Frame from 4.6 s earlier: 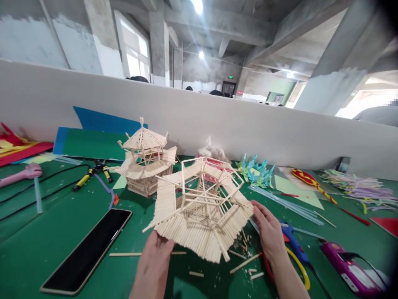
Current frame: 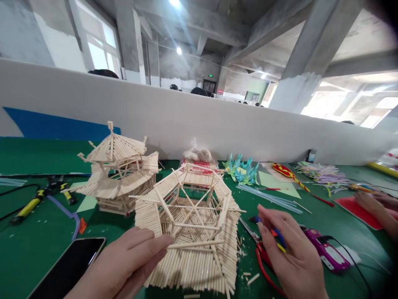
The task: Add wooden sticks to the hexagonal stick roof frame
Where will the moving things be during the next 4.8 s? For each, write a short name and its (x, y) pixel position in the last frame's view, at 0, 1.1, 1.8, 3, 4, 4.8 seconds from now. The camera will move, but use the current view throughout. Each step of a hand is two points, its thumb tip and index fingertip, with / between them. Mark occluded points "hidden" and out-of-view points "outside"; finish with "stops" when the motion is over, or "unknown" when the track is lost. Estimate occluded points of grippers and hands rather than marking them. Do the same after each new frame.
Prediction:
thin wooden stick: hidden (195, 247) (199, 232) (205, 228) (204, 227) (200, 224)
right hand: (263, 230)/(255, 214) (223, 249)/(222, 229) (234, 240)/(230, 236) (236, 237)/(232, 233) (235, 235)/(232, 232) (227, 230)/(224, 223)

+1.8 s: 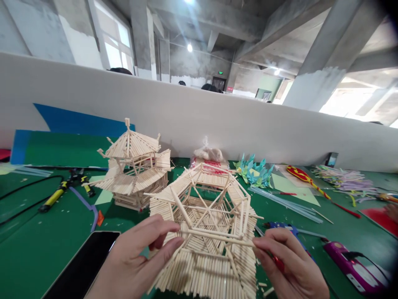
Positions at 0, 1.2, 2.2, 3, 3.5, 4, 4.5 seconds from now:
thin wooden stick: (220, 238) (226, 234) (225, 233) (221, 230) stops
left hand: (180, 237)/(182, 234) (191, 221)/(200, 227) (191, 223)/(199, 228) (190, 224)/(202, 226) (189, 222)/(202, 226) (189, 220)/(199, 226) (189, 221)/(200, 228)
right hand: (257, 250)/(254, 246) (259, 247)/(256, 243) (259, 245)/(256, 241) (250, 239)/(248, 232) (248, 241)/(248, 233) (247, 241)/(247, 233) (248, 242)/(248, 238)

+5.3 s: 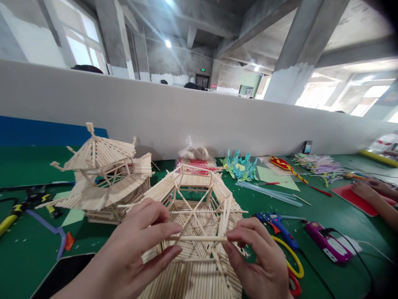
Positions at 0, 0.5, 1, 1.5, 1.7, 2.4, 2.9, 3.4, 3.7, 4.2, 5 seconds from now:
thin wooden stick: (199, 238) (199, 239) (212, 235) (216, 234) (216, 233) (222, 238) (227, 241) (225, 238) (223, 237) (205, 243) (201, 240)
left hand: (173, 240)/(183, 235) (172, 237)/(184, 232) (167, 232)/(166, 243) (171, 232)/(165, 248) (171, 231)/(166, 248) (158, 245)/(172, 229) (175, 244)/(171, 254) (174, 242)/(170, 253) (172, 237)/(169, 253) (173, 239)/(163, 252) (171, 233)/(162, 250)
right hand: (228, 243)/(228, 242) (228, 243)/(228, 241) (241, 248)/(242, 249) (244, 248)/(245, 250) (244, 247)/(245, 248) (250, 254)/(251, 252) (256, 253)/(257, 253) (254, 250)/(256, 250) (251, 250)/(253, 250) (233, 254)/(234, 254) (229, 246)/(230, 246)

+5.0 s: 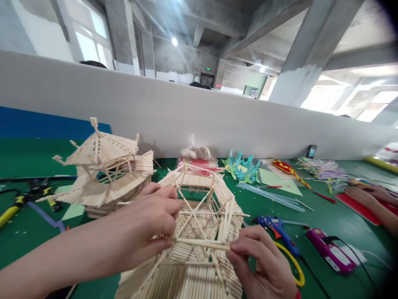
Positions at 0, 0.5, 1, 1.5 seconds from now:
thin wooden stick: (203, 243) (200, 241) (200, 241) (212, 246)
right hand: (232, 251)/(233, 252) (231, 245)/(231, 246) (228, 246)/(230, 246) (232, 255)/(235, 263)

